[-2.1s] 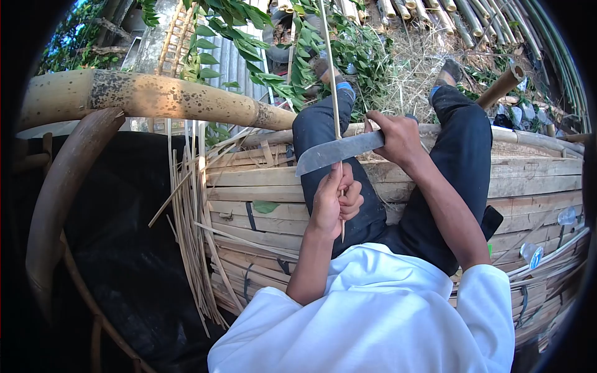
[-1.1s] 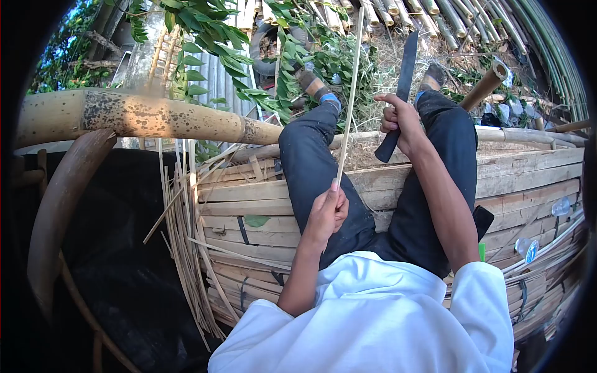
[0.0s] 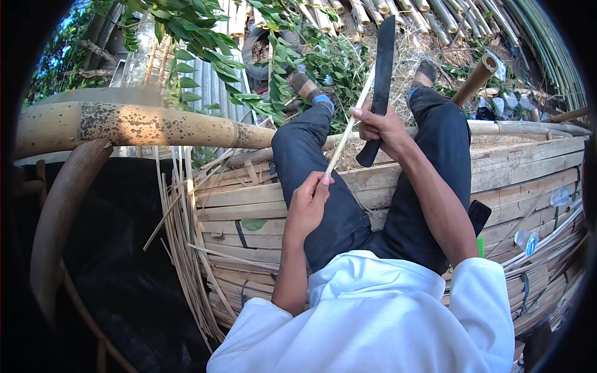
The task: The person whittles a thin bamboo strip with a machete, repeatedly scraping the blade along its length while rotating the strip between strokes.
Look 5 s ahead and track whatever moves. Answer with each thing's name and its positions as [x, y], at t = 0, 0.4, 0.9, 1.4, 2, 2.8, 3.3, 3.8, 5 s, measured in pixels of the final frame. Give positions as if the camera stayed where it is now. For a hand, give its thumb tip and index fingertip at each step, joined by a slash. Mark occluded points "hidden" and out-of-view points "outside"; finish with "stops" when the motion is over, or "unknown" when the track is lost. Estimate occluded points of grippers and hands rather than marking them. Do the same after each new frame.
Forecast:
machete with a dark handle: [381, 90] [378, 83] [330, 124] [322, 163] [336, 128] [338, 100] [325, 159] [389, 66] [326, 110]
thin bamboo strip: [347, 133] [349, 132] [336, 133] [335, 141] [323, 150] [317, 160] [319, 152] [325, 161] [297, 164]
left hand: [327, 175]/[330, 184] [327, 176]/[327, 188] [324, 164]/[330, 181] [323, 171]/[327, 191] [316, 167]/[324, 187] [309, 181]/[316, 200] [312, 179]/[320, 199] [313, 186]/[319, 207] [297, 161]/[290, 161]
right hand: [356, 107]/[365, 115] [353, 106]/[355, 118] [330, 145]/[345, 150] [343, 156]/[346, 145] [358, 122]/[359, 116] [351, 118]/[357, 116] [343, 144]/[345, 138] [384, 87]/[390, 91] [350, 124]/[351, 111]

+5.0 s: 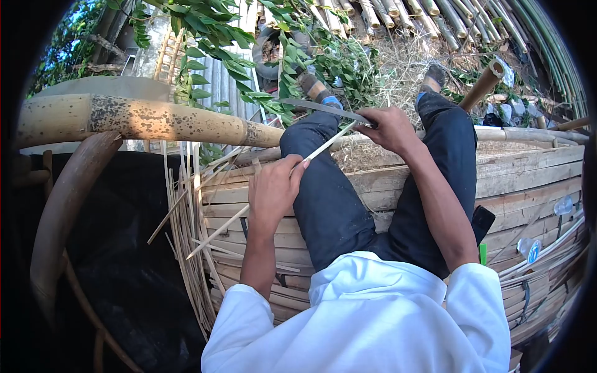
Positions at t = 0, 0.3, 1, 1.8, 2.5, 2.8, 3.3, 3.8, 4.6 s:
machete with a dark handle: [334, 111] [363, 127] [352, 101] [368, 132] [334, 154] [344, 138] [333, 155] [332, 157] [325, 176]
thin bamboo strip: [304, 163] [248, 131] [321, 43] [338, 71] [351, 92] [348, 97] [338, 101] [343, 102] [344, 106]
left hand: [304, 160]/[297, 160] [309, 161]/[311, 150] [349, 141]/[352, 143] [339, 150]/[344, 154] [337, 159]/[337, 158] [333, 167]/[334, 171] [322, 175]/[326, 180] [326, 174]/[326, 177] [324, 181]/[332, 192]
right hand: [357, 126]/[359, 112] [359, 134]/[363, 125] [346, 134]/[351, 139] [352, 137]/[360, 133] [354, 142]/[358, 144] [367, 129]/[369, 131] [351, 156]/[358, 151] [352, 150]/[356, 150] [348, 172]/[349, 161]

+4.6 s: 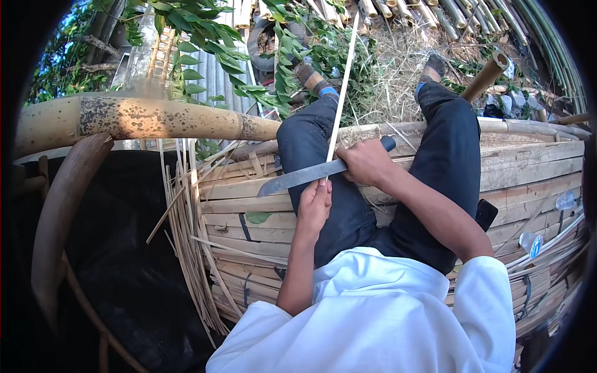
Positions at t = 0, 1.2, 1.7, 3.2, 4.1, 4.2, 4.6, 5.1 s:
machete with a dark handle: [324, 170] [318, 168] [352, 82] [396, 83] [326, 164] [328, 162] [332, 155] [387, 65]
thin bamboo strip: [342, 97] [327, 92] [344, 106] [331, 97] [345, 92] [344, 91] [343, 89] [348, 118]
left hand: [323, 176]/[331, 186] [325, 169]/[334, 180] [338, 189]/[345, 202] [329, 181]/[337, 197] [324, 168]/[321, 165] [321, 168]/[319, 165] [319, 165]/[318, 162] [321, 201]/[322, 201]
right hand: [348, 165]/[348, 154] [341, 164]/[343, 155] [371, 109]/[374, 110] [374, 93]/[383, 102] [348, 156]/[349, 147] [349, 151]/[351, 146] [351, 139]/[355, 139] [383, 92]/[392, 97]

